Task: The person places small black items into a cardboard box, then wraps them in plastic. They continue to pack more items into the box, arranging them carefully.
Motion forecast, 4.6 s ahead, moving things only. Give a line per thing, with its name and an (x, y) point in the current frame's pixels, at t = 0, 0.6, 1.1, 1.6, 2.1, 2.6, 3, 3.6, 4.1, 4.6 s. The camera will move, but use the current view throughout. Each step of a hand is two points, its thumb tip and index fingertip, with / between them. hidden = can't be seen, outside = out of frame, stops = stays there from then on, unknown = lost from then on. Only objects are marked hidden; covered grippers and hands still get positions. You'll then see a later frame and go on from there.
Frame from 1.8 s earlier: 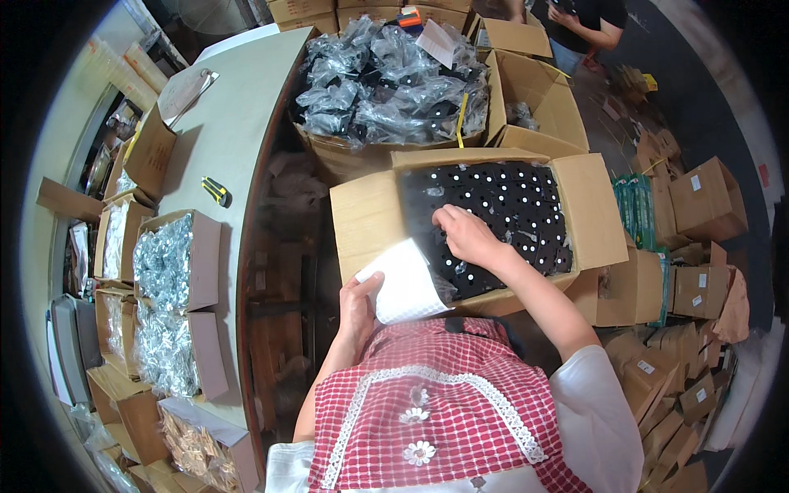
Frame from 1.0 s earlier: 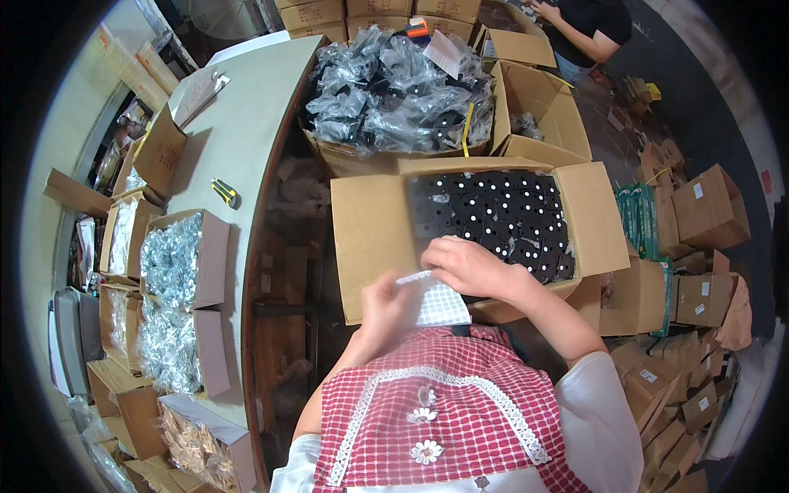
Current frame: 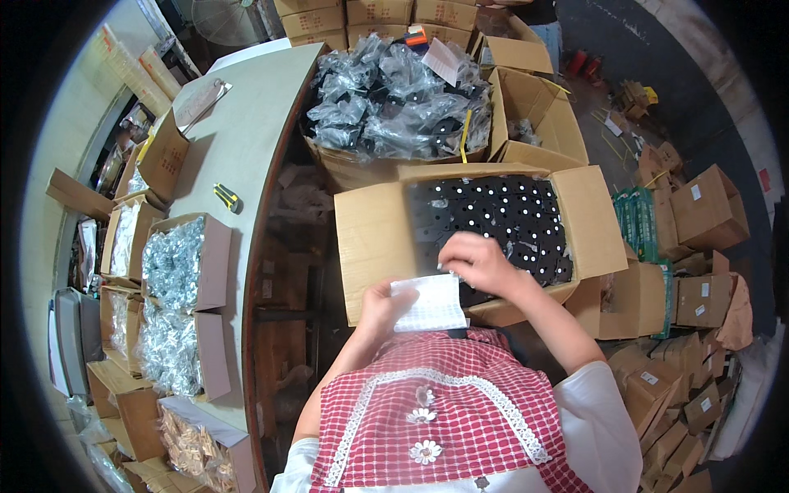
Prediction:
right hand: (449, 262)/(447, 258) (472, 191)/(471, 195) (461, 222)/(462, 220) (460, 220)/(464, 218) (461, 205)/(467, 197) (455, 204)/(453, 195) (456, 200)/(452, 194) (451, 217)/(442, 209) (426, 272)/(423, 264) (419, 282)/(413, 275)

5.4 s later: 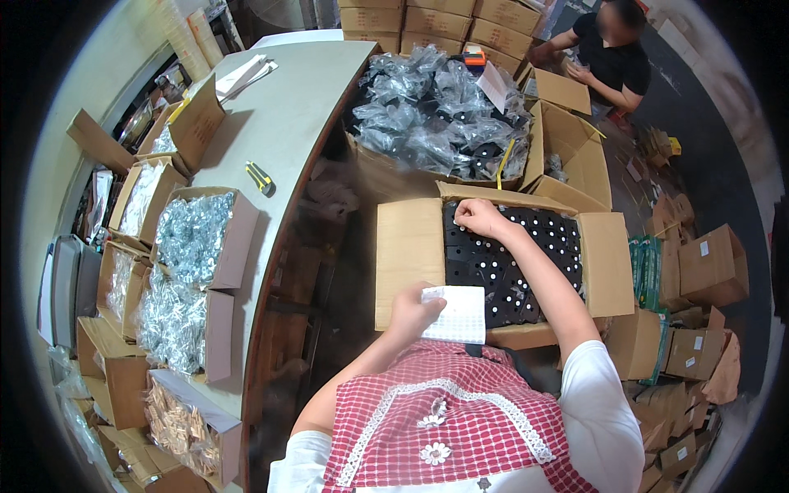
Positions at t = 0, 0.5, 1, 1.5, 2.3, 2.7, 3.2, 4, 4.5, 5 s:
white sticker sheet: (455, 314) (457, 315) (455, 315) (459, 329) (455, 323) (452, 325) (441, 327) (444, 332) stops
left hand: (442, 300)/(441, 295) (444, 301)/(442, 295) (443, 302)/(441, 294) (441, 305)/(444, 294) (444, 310)/(440, 303) (439, 316)/(437, 307) (425, 320)/(425, 310) (428, 321)/(426, 304) (434, 324)/(432, 310) (425, 316)/(427, 307)
right hand: (458, 219)/(460, 219) (461, 221)/(464, 217) (463, 231)/(471, 222) (441, 299)/(435, 292) (467, 253)/(470, 256) (463, 251)/(470, 248) (463, 267)/(462, 263) (463, 311)/(461, 302) (471, 312)/(473, 309) (475, 309)/(473, 302)

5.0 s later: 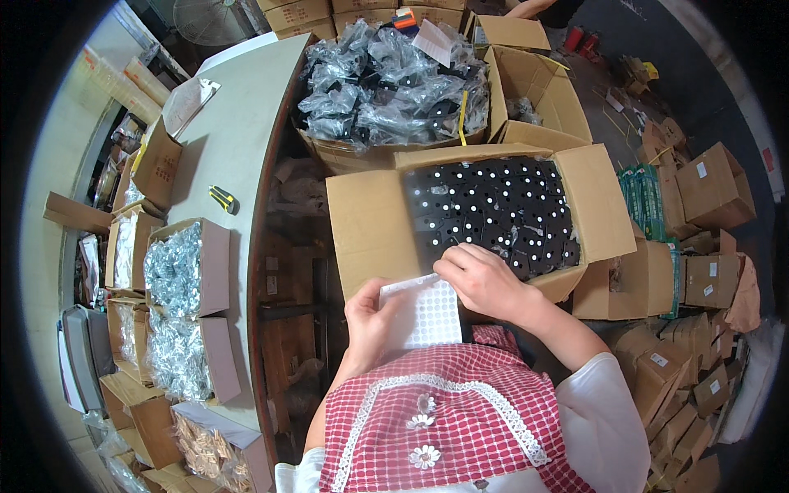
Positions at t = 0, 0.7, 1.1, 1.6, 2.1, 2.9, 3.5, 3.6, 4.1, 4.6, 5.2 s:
white sticker sheet: (423, 312) (386, 299) (384, 299) (383, 300) (382, 298) (381, 302) (372, 300) (370, 300) (418, 299) (416, 300) (403, 305)
left hand: (401, 297)/(401, 288) (360, 290)/(373, 282) (357, 288)/(371, 278) (357, 289)/(372, 280) (359, 285)/(374, 275) (360, 288)/(374, 277) (353, 282)/(371, 271) (353, 278)/(369, 270) (395, 270)/(414, 256) (392, 269)/(413, 255) (381, 275)/(406, 259)
right hand: (450, 280)/(445, 273) (459, 253)/(462, 251) (430, 265)/(433, 261) (458, 249)/(466, 249) (465, 270)/(464, 263) (458, 289)/(476, 283) (468, 283)/(475, 290) (464, 285)/(472, 291) (452, 293)/(452, 289) (452, 292)/(448, 267) (451, 289)/(445, 264)

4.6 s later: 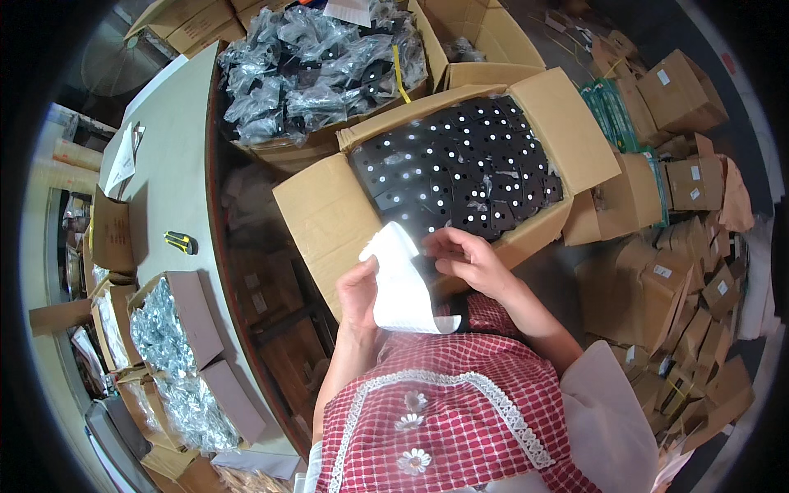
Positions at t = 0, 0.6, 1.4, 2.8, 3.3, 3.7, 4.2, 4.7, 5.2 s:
white sticker sheet: (402, 283) (390, 293) (387, 296) (382, 304) (417, 295) (412, 281) (398, 266) (396, 284) (440, 278)
left hand: (367, 259)/(385, 236) (357, 270)/(379, 243) (356, 280)/(375, 254) (340, 315)/(336, 295) (396, 310)/(386, 288) (391, 288)/(385, 270) (384, 289)/(359, 260) (393, 291)/(370, 278) (438, 288)/(412, 277)
right hand: (438, 265)/(426, 239) (435, 260)/(422, 237) (440, 250)/(434, 230) (437, 282)/(430, 275) (439, 262)/(444, 281) (442, 237)/(443, 261) (423, 254)/(418, 258) (409, 253)/(399, 273) (445, 266)/(432, 267)

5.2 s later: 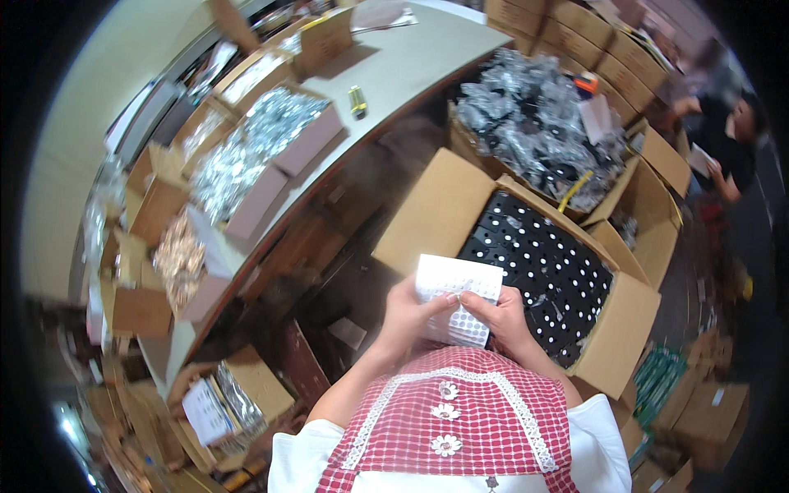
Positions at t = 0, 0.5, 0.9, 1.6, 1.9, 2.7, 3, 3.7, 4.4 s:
white sticker sheet: (457, 298) (422, 357) (443, 372) (439, 369) (476, 352) (579, 310) (564, 301) (509, 264) (567, 258)
left hand: (451, 297)/(445, 278) (417, 343)/(421, 333) (423, 349)/(421, 337) (417, 360)/(403, 352) (419, 330)/(417, 328) (499, 306)/(494, 303) (488, 290)/(485, 286) (447, 254)/(448, 253) (478, 241)/(481, 244)
right hand: (467, 298)/(460, 290) (449, 325)/(441, 318) (477, 359)/(474, 347) (468, 394)/(480, 391) (498, 364)/(514, 368) (588, 313)/(590, 298) (577, 310)/(579, 298) (541, 294)/(542, 286) (589, 276)/(583, 273)

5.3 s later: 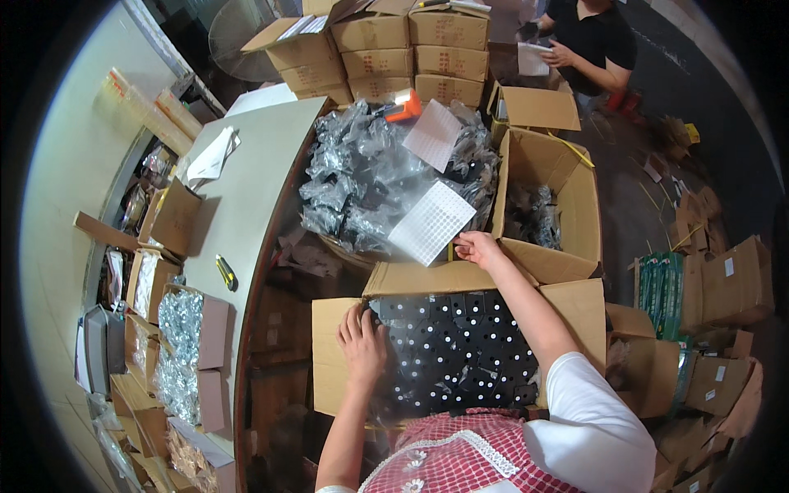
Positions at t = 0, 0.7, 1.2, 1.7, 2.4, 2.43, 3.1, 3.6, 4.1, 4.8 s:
small black plate: (528, 299) (528, 299) (528, 299) (528, 299) (525, 299) (524, 301) (549, 327) (565, 328) (516, 331) (517, 300)
small clear plastic bag: hidden hidden hidden hidden hidden hidden (532, 307) (533, 310) (448, 381) (412, 381)
left hand: (381, 328)/(366, 311) (383, 328)/(373, 311) (379, 331)/(376, 317) (377, 329)/(376, 320) (382, 327)/(384, 318) (382, 327)/(384, 317) (371, 331)/(373, 322) (375, 337)/(373, 319) (447, 380)/(448, 366) (414, 379)/(411, 368)
right hand: (460, 233)/(459, 234) (538, 330)/(542, 316) (527, 355)/(533, 338) (537, 309)/(527, 286) (531, 324)/(534, 295) (532, 324)/(534, 296) (554, 322)/(555, 315) (576, 310)/(572, 309) (526, 317)/(519, 313) (511, 312)/(522, 293)

